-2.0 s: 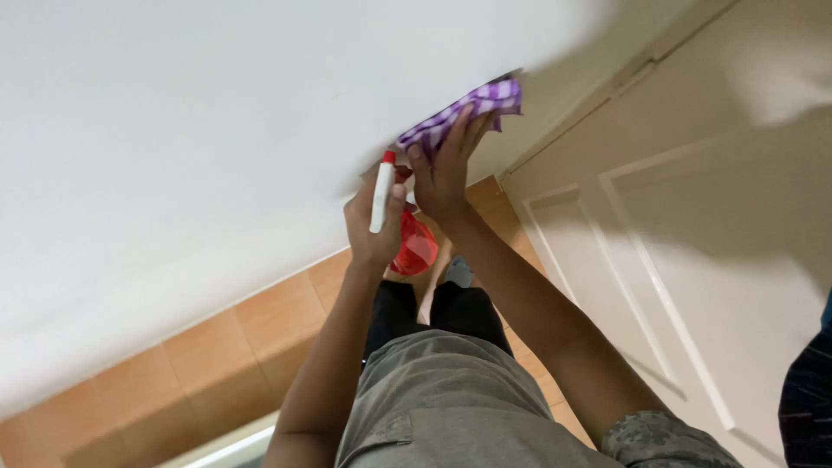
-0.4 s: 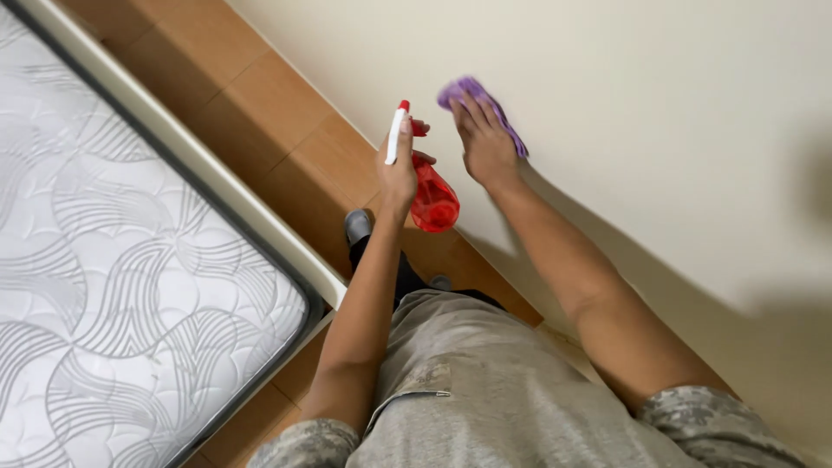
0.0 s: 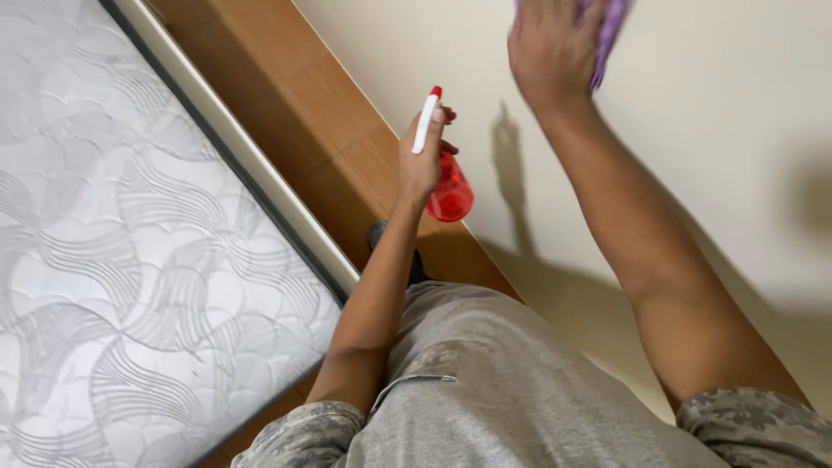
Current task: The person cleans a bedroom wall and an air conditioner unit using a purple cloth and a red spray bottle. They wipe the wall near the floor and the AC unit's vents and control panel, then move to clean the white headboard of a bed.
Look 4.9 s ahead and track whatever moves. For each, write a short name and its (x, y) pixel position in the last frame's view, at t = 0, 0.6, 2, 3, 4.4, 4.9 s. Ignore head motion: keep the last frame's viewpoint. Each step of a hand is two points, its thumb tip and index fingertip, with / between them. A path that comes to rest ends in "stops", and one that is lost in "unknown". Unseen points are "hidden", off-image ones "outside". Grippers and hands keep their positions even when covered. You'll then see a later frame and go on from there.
purple striped cloth: (551, 85) outside outside (404, 56) outside outside
red spray bottle: (445, 178) (403, 136) (458, 54) (461, 126) (387, 0) (398, 66)
left hand: (436, 112)/(448, 109) (428, 57)/(428, 92) (448, 5)/outside (380, 37)/(402, 29) outside outside

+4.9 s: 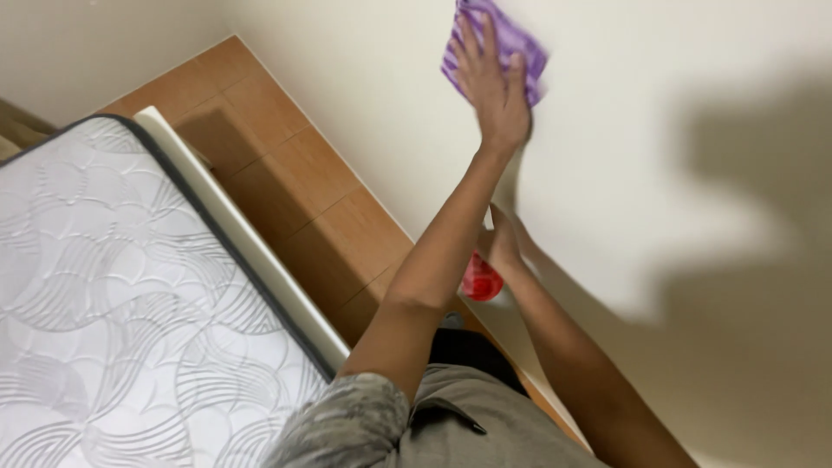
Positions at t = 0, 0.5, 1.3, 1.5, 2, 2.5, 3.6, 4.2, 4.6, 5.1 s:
purple striped cloth: (497, 52) (424, 7) (318, 164) (306, 71) (358, 68) outside outside outside (221, 57) outside
red spray bottle: (481, 270) (506, 281) (406, 153) (402, 151) (422, 184) (418, 175) (331, 48) (311, 18) outside outside
left hand: (477, 63)/(449, 32) (433, 2)/outside (300, 152)/(319, 151) (302, 77)/(316, 84) (375, 57)/(366, 63) outside outside outside (195, 40)/(222, 38) outside
right hand: (470, 222)/(481, 209) (494, 243)/(492, 229) (388, 115)/(393, 111) (385, 112)/(389, 109) (417, 155)/(419, 143) (410, 148)/(407, 127) (331, 16)/outside outside outside outside

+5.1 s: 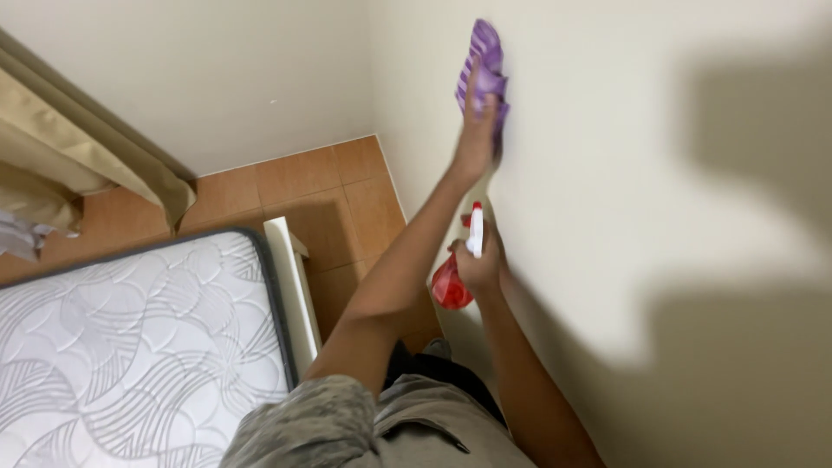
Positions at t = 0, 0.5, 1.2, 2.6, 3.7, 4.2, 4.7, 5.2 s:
purple striped cloth: (485, 78) outside (379, 64) outside (380, 66) (308, 29) outside outside
red spray bottle: (455, 273) (450, 257) (422, 114) (424, 112) (390, 83) (353, 17) outside outside
left hand: (472, 102)/(464, 73) (458, 6)/outside (370, 42)/(394, 47) outside (352, 38)/(386, 47) (295, 12)/(304, 16) outside outside
right hand: (459, 243)/(471, 209) (452, 225)/(459, 199) (419, 66)/(424, 66) (426, 83)/(434, 61) (389, 49)/(395, 30) outside outside outside

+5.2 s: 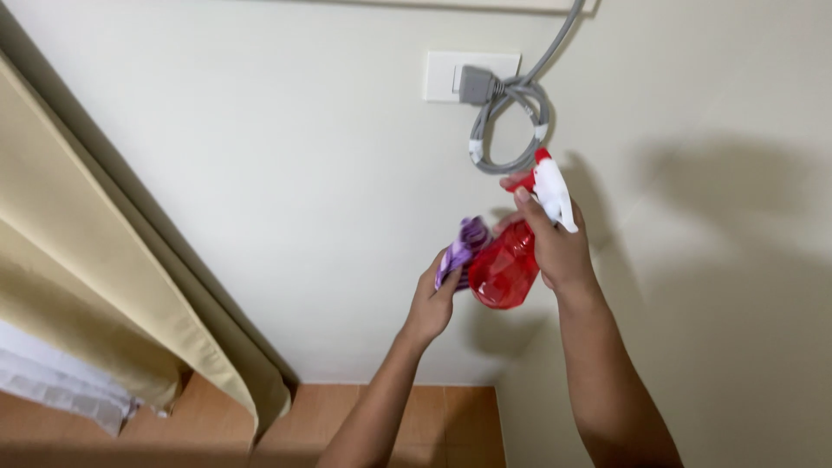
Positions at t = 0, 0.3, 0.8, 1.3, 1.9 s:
purple striped cloth: (462, 252) (482, 244) (507, 92) outside outside
red spray bottle: (511, 250) (525, 257) (559, 165) (535, 126) (548, 125)
left hand: (454, 264)/(463, 245) (475, 257)/(483, 231) (514, 63)/(492, 11) outside outside
right hand: (518, 195)/(510, 180) (519, 204)/(509, 191) (570, 96)/(560, 84) (549, 48)/(538, 38) (561, 48)/(555, 40)

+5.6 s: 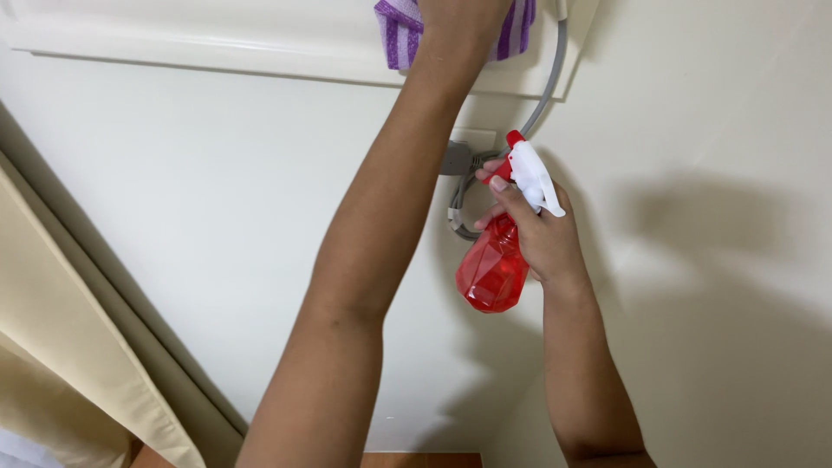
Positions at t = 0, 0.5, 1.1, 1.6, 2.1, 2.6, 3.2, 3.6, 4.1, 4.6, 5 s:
purple striped cloth: hidden hidden (383, 45) (392, 222) (499, 40) (505, 58) (362, 50) (127, 2) (54, 22) outside outside
red spray bottle: (498, 247) (487, 256) (484, 257) (514, 201) (524, 229) (556, 247) (488, 248) (301, 219) (165, 141) (224, 166) (183, 162)
right hand: (497, 180)/(491, 166) (486, 188)/(478, 174) (479, 190)/(473, 168) (520, 127)/(514, 124) (539, 150)/(533, 149) (566, 173)/(556, 174) (488, 179)/(481, 168) (282, 140)/(292, 119) (91, 31)/(134, 27) (183, 66)/(209, 58) (130, 52)/(159, 63)

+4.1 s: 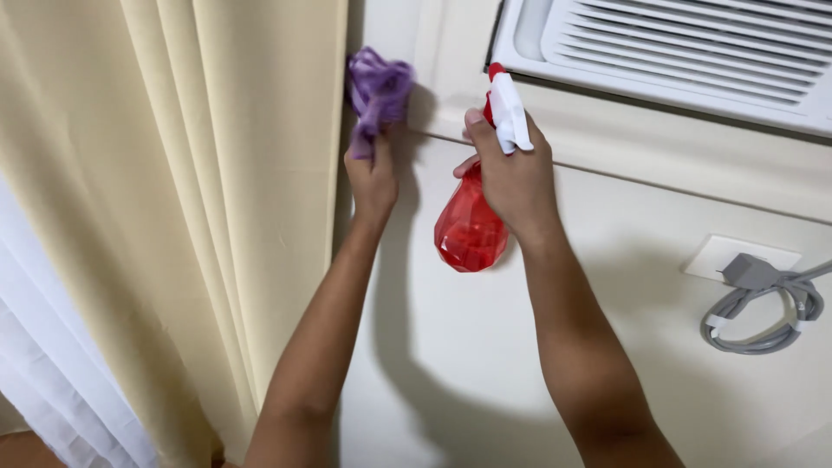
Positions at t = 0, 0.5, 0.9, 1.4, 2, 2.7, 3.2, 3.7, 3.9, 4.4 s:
purple striped cloth: (378, 94) (452, 28) outside outside (419, 129) (720, 182) outside outside outside outside
red spray bottle: (476, 205) (496, 231) (493, 226) (530, 197) (549, 232) outside outside outside outside outside
left hand: (394, 132)/(394, 108) (477, 80)/(473, 25) outside outside (433, 172)/(427, 133) (733, 236)/(749, 187) outside unknown
right hand: (475, 114)/(477, 110) (504, 144)/(506, 138) (501, 135)/(493, 141) (552, 83)/(538, 90) (587, 124)/(579, 102) outside outside outside outside outside

